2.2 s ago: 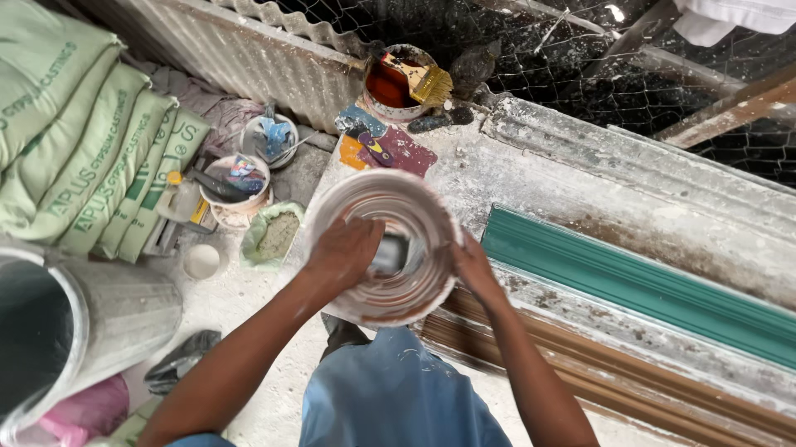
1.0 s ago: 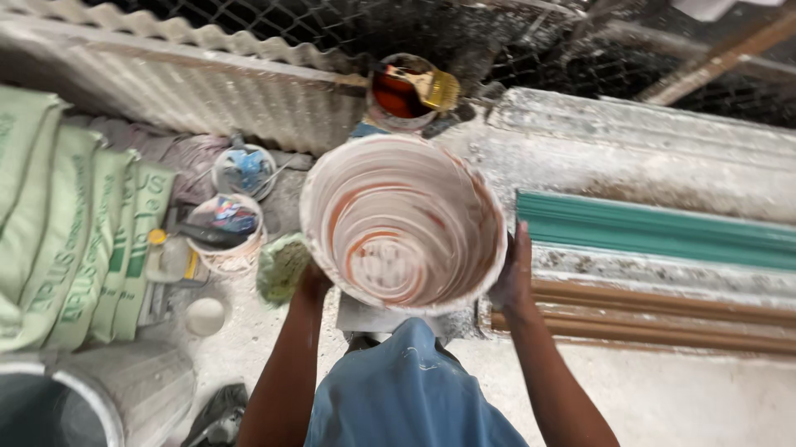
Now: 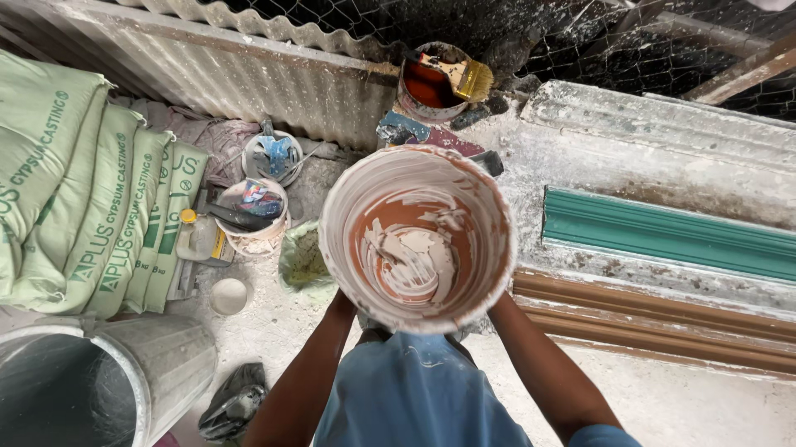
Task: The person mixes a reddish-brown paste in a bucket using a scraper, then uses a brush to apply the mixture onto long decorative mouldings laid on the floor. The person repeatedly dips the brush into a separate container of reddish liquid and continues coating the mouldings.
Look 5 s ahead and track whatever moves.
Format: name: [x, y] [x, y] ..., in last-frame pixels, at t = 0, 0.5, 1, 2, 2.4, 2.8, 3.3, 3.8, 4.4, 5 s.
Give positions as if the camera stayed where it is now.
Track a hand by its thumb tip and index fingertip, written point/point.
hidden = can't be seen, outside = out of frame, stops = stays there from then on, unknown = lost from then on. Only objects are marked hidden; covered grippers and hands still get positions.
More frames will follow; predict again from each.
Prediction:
plaster-coated orange bucket: [417, 241] [415, 255] [406, 252] [412, 253] [408, 253] [429, 249] [430, 243] [423, 251] [426, 247] [442, 248]
putty knife with purple and yellow handle: [405, 137] [405, 137] [405, 137] [405, 137] [405, 137] [405, 137] [405, 137] [411, 141] [363, 155] [284, 175]
flat blue scraper card: [403, 127] [403, 127] [403, 127] [403, 127] [403, 127] [403, 127] [403, 127] [403, 127] [376, 124] hidden
left hand: [357, 230]/[386, 223] [351, 211]/[351, 203] [378, 233]/[364, 204] [404, 212]/[393, 180] [374, 196]/[373, 181] [379, 202]/[366, 208] [381, 195]/[379, 178] [431, 156]/[428, 141] [362, 177]/[362, 164] [306, 213]/[307, 217]
right hand: [474, 231]/[450, 225] [469, 235]/[463, 229] [460, 204]/[458, 191] [466, 199]/[461, 184] [461, 224]/[472, 209] [482, 271]/[473, 265] [484, 249]/[499, 237] [491, 250]/[497, 241] [496, 224]/[484, 222] [503, 215]/[493, 220]

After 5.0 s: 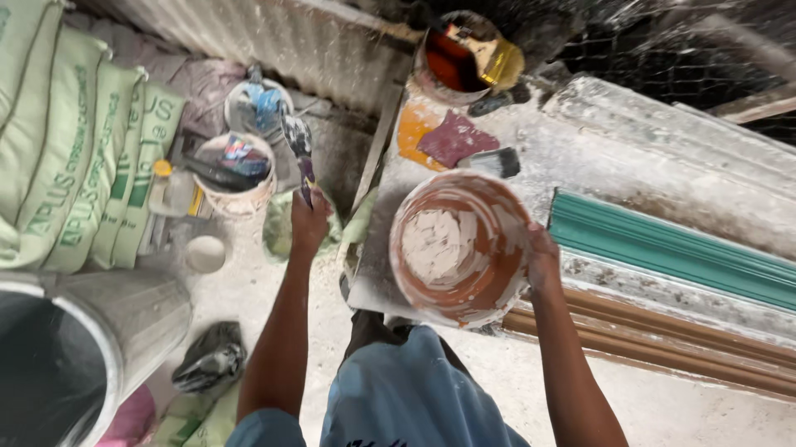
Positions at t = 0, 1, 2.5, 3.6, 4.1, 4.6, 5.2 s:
plaster-coated orange bucket: [459, 248] [464, 206] [464, 206] [464, 206] [437, 216] [421, 225] [424, 218]
putty knife with purple and yellow handle: [301, 151] [373, 223] [289, 247] [448, 232] [482, 247] [471, 216] [486, 222]
flat blue scraper card: hidden [263, 166] [296, 129] [437, 113] stops
left hand: [320, 195]/[320, 199] [299, 253]/[302, 244] [294, 132]/[296, 137] [441, 238]/[424, 202] [485, 235]/[483, 232] [452, 232]/[459, 214] [475, 237]/[490, 207]
right hand: [534, 227]/[519, 227] [361, 229]/[354, 233] [275, 263]/[276, 270] [473, 269]/[466, 254] [531, 211]/[515, 200] [516, 198]/[499, 182] [514, 177]/[491, 168]

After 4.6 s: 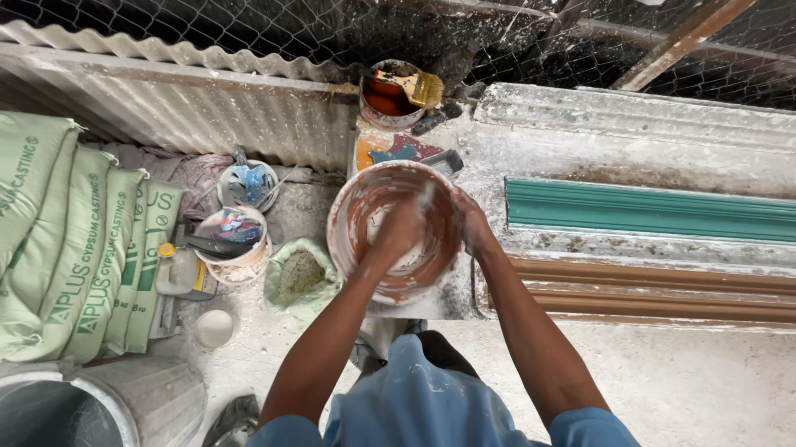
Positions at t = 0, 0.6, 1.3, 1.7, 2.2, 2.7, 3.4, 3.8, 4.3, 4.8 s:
plaster-coated orange bucket: [396, 232] [397, 227] [397, 242] [386, 228] [373, 222] [363, 226] [356, 217] [359, 213] stops
putty knife with purple and yellow handle: [420, 205] [424, 200] [427, 225] [351, 200] [328, 236] [343, 255] [379, 256] [394, 260] [364, 254] [393, 256]
left hand: [414, 223]/[417, 211] [426, 218]/[432, 196] [432, 250]/[426, 218] [334, 229]/[348, 206] [322, 239]/[333, 229] [341, 262]/[341, 251] [375, 276]/[375, 272] [383, 270]/[378, 246] [362, 274]/[361, 254] [381, 270]/[385, 263]
right hand: [456, 191]/[444, 185] [451, 176]/[436, 177] [440, 174]/[424, 174] [388, 171]/[383, 166] [361, 164]/[361, 166] [331, 190]/[329, 179] [346, 165]/[347, 161] [351, 159]/[355, 157] [355, 154]/[362, 152] [366, 155]/[371, 151]

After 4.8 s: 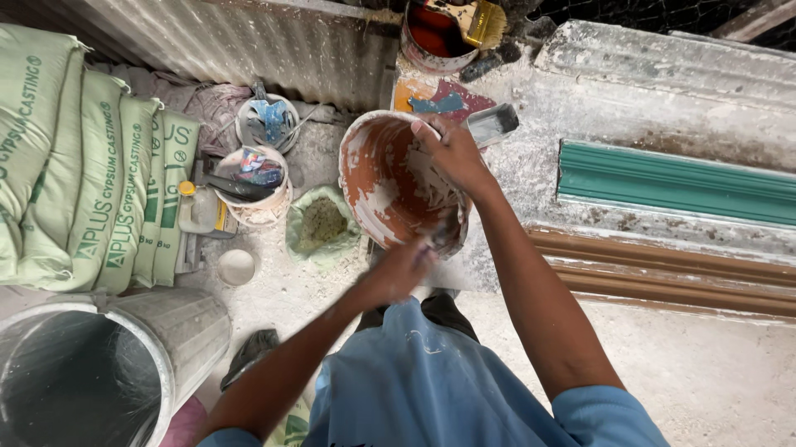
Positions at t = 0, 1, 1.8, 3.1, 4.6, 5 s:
plaster-coated orange bucket: [405, 186] [413, 201] [419, 201] [426, 211] [427, 211] [423, 205]
putty knife with purple and yellow handle: [434, 242] [361, 168] [453, 222] [443, 186] [434, 216] hidden
left hand: [422, 258]/[424, 247] [326, 194]/[349, 166] [446, 238]/[442, 226] [438, 209]/[430, 210] [416, 216]/[415, 216] [417, 206]/[416, 208]
right hand: [420, 129]/[423, 121] [401, 147]/[399, 142] [422, 138]/[420, 130] [437, 142]/[435, 135] [430, 150]/[424, 146] [434, 144]/[425, 142]

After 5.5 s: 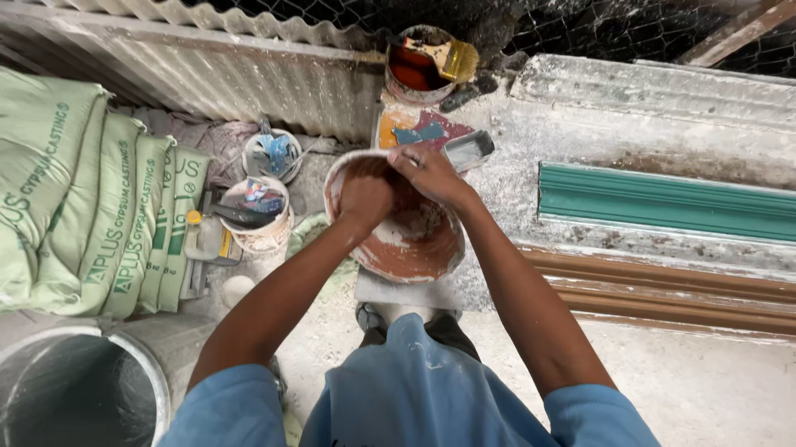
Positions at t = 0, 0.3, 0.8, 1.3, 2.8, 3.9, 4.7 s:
plaster-coated orange bucket: [397, 216] [394, 219] [399, 223] [405, 219] [389, 246] [380, 222] [385, 213]
putty knife with purple and yellow handle: hidden hidden hidden [398, 205] [422, 249] [363, 246] [377, 250]
left hand: [384, 203]/[382, 208] [412, 219]/[399, 219] [402, 226]/[402, 225] [407, 232]/[393, 217] [420, 242]/[419, 248] [374, 257]/[365, 253] [380, 274]/[377, 265]
right hand: [396, 159]/[395, 159] [394, 156]/[393, 160] [401, 159]/[399, 157] [460, 170]/[451, 161] [411, 207]/[399, 185] [403, 181]/[396, 158] [411, 226]/[384, 201]

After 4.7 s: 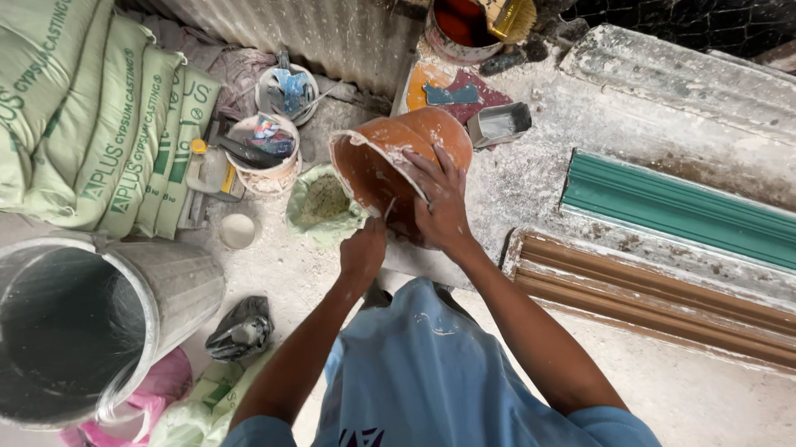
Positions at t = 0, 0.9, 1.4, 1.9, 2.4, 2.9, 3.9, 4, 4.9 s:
plaster-coated orange bucket: [403, 176] [400, 181] [407, 180] [442, 190] [468, 201] [453, 201] [438, 199] [443, 204] [428, 213]
putty knife with purple and yellow handle: [386, 214] [388, 199] [389, 191] [426, 228] [482, 244] [482, 178] [481, 185] [492, 229] [457, 204]
left hand: [384, 239]/[383, 230] [383, 221]/[380, 220] [387, 212]/[385, 202] [428, 243]/[418, 233] [474, 255]/[477, 233] [470, 219]/[481, 186] [472, 202]/[481, 174] [477, 229]/[501, 206] [454, 191]/[455, 199]
right hand: [427, 195]/[404, 163] [426, 190]/[400, 157] [422, 176]/[407, 152] [497, 150]/[495, 132] [529, 167]/[532, 150] [521, 148]/[504, 148] [502, 135]/[487, 134] [501, 138]/[485, 131] [475, 148]/[465, 139]

